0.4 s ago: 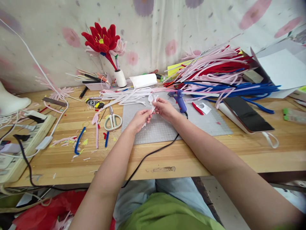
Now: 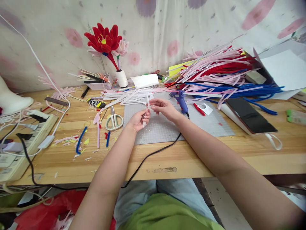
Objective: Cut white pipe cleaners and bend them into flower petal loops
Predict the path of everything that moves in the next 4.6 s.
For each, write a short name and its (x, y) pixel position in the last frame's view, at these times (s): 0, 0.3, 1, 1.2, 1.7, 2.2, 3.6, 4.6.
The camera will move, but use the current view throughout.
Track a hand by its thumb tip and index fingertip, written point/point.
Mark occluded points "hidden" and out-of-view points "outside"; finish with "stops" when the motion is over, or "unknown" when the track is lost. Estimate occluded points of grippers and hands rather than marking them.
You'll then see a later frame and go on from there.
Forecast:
white pipe cleaner petal bundle: (148, 109) (149, 111) (149, 115) (150, 115) (150, 108) (151, 113) (149, 117) (148, 114)
right hand: (151, 109)/(149, 104) (151, 109)/(151, 110) (152, 108)/(154, 109) (152, 108)/(154, 109) (152, 105)/(154, 106) (152, 107)/(155, 109) (151, 105)/(155, 108) (149, 111)/(150, 109)

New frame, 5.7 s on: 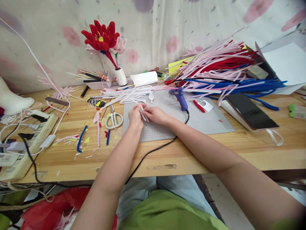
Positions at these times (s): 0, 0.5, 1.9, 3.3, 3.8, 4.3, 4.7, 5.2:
white pipe cleaner petal bundle: (142, 112) (146, 109) (148, 109) (151, 111) (155, 113) (150, 112) stops
left hand: (141, 103)/(140, 105) (142, 102)/(141, 104) (139, 100)/(137, 101) (149, 106)/(150, 108) (154, 109)/(154, 112) (151, 105)/(149, 108) (154, 108)/(152, 108) (152, 106)/(154, 106)
right hand: (143, 112)/(145, 118) (142, 110)/(146, 106) (146, 107)/(150, 109) (147, 103)/(151, 105) (150, 106)/(154, 106) (147, 106)/(148, 107) stops

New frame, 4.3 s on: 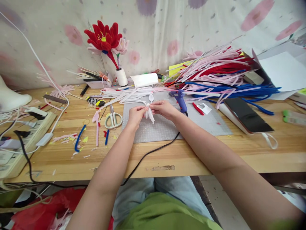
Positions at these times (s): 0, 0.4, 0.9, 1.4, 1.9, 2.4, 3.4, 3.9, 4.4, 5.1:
left hand: (151, 106)/(149, 108) (154, 109)/(152, 109) (152, 107)/(154, 107) (156, 108)/(156, 110) (153, 110)/(151, 105) (152, 106)/(151, 111) (152, 111)/(151, 114) (150, 115)/(149, 116) unknown
right hand: (148, 107)/(149, 108) (148, 108)/(149, 107) (149, 105)/(149, 106) (151, 106)/(153, 107) (150, 108)/(154, 109) (150, 106)/(154, 110) (151, 109)/(157, 111) (150, 110)/(155, 112) (150, 109)/(155, 112) (152, 104)/(153, 108)

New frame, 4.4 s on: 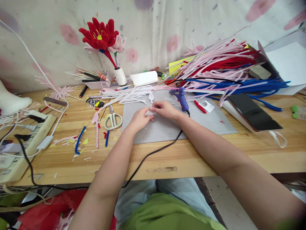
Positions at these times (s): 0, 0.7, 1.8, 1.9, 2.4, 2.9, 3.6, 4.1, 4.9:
white pipe cleaner petal bundle: (149, 112) (150, 110) (150, 109) (150, 109) (150, 108) (150, 108) (150, 108) (151, 109) (153, 106)
right hand: (150, 109)/(155, 112) (152, 104)/(153, 108) (150, 106)/(151, 107) (150, 106)/(152, 107) (149, 104)/(152, 106) (149, 102)/(153, 105) (152, 104)/(154, 106) (150, 106)/(154, 108) (150, 106)/(152, 108)

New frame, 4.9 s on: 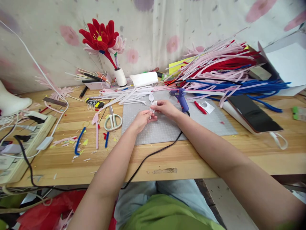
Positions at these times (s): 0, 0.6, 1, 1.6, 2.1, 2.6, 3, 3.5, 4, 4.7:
left hand: (155, 110)/(154, 114) (157, 113)/(157, 117) (156, 113)/(158, 115) (158, 114)/(153, 107) (155, 115)/(146, 106) (154, 112)/(148, 107) (155, 110)/(145, 105) (153, 108)/(155, 111) (155, 110)/(156, 112) (153, 108)/(153, 112)

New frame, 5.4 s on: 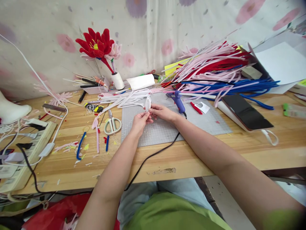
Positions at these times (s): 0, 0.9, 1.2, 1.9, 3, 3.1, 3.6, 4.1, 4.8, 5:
left hand: (151, 111)/(151, 115) (150, 113)/(150, 112) (148, 112)/(149, 111) (148, 112)/(150, 112) (152, 114)/(152, 114) (152, 113)/(152, 114) (150, 113)/(151, 114) (149, 112)/(149, 109) (148, 110)/(142, 110) (146, 110)/(141, 109)
right hand: (148, 111)/(146, 112) (146, 113)/(151, 116) (146, 109)/(149, 113) (147, 110)/(151, 111) (147, 110)/(150, 111) (146, 110)/(150, 111) (148, 107)/(151, 110) (149, 107)/(153, 108) (148, 109)/(152, 110) (148, 111)/(152, 111)

